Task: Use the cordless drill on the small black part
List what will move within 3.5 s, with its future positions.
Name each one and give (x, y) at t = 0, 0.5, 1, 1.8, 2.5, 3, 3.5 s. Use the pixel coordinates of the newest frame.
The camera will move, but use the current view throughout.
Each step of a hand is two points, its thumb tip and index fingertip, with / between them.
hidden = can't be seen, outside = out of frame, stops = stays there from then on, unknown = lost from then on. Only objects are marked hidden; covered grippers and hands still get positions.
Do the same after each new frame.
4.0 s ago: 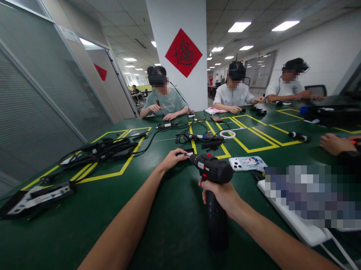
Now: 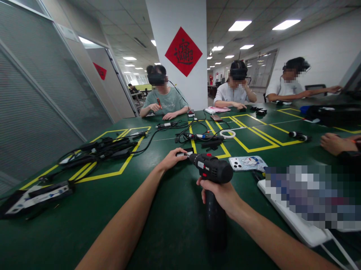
black cordless drill: (214, 180) (214, 180) (213, 180) (197, 211) (203, 213) stops
left hand: (187, 157)/(188, 154) (187, 157)/(188, 154) (187, 156)/(188, 153) (185, 155)/(185, 148) (187, 159)/(187, 151) (206, 175)/(211, 159) (184, 158)/(187, 150)
right hand: (201, 183)/(198, 184) (202, 183)/(199, 184) (201, 183)/(198, 184) (201, 228)/(199, 181) (194, 149)/(195, 148) (208, 152)/(205, 156) (200, 156)/(197, 152)

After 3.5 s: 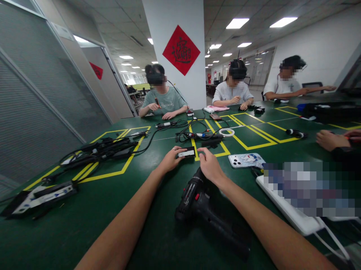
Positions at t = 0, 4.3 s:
small black part with white label: (186, 152) (58, 232)
left hand: (185, 157)/(188, 149) (167, 181)/(170, 163)
right hand: (200, 155)/(198, 150) (188, 170)/(183, 159)

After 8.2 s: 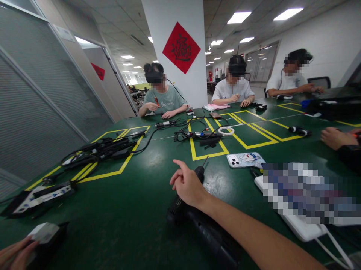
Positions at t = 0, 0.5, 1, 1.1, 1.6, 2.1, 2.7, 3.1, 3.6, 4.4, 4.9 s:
black cordless drill: (193, 214) (193, 214) (193, 214) (193, 214) (193, 214) (193, 214) (194, 218) (191, 202) (155, 187) (149, 188) (146, 190)
small black part with white label: hidden hidden (117, 199) (140, 181) (180, 155) (179, 157) (171, 160) (171, 160) (171, 160) (190, 154) (190, 153)
right hand: (179, 178)/(173, 160) (178, 179)/(172, 161) (178, 180)/(172, 161) (178, 180)/(171, 162) (176, 182)/(166, 174) (171, 194)/(164, 180) (180, 231)/(174, 205) (173, 202)/(177, 182) (172, 194)/(171, 170) (187, 156)/(188, 148) (190, 154)/(190, 146)

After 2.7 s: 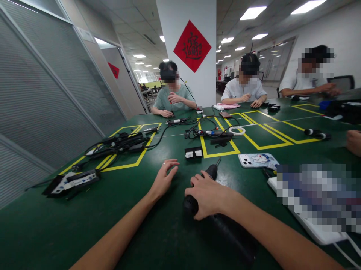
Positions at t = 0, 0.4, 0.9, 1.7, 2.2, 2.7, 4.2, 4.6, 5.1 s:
black cordless drill: (210, 210) (209, 194) (178, 177) (170, 178) (168, 180) (170, 181) (171, 183) stops
small black part with white label: (193, 154) (193, 154) (193, 154) (202, 151) (202, 150) (201, 150) stops
left hand: (177, 168)/(181, 165) (185, 204)/(201, 209) (188, 189)/(192, 192) (180, 186)/(185, 171) (179, 190)/(185, 180) (180, 191)/(185, 182) (182, 192)/(183, 184) stops
right hand: (195, 221)/(188, 197) (190, 194)/(193, 176) (194, 185)/(194, 163) (199, 153)/(199, 146) (201, 151)/(202, 144) (201, 151)/(202, 144) (200, 153)/(198, 144) stops

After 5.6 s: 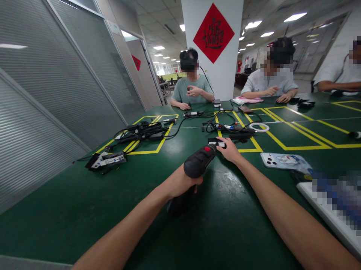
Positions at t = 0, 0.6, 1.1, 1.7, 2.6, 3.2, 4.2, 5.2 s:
left hand: (202, 182)/(204, 175) (203, 182)/(206, 172) (203, 182)/(205, 173) (202, 181)/(207, 166) (202, 182)/(203, 175) (202, 183)/(204, 176) (204, 184)/(208, 171) (203, 182)/(205, 173)

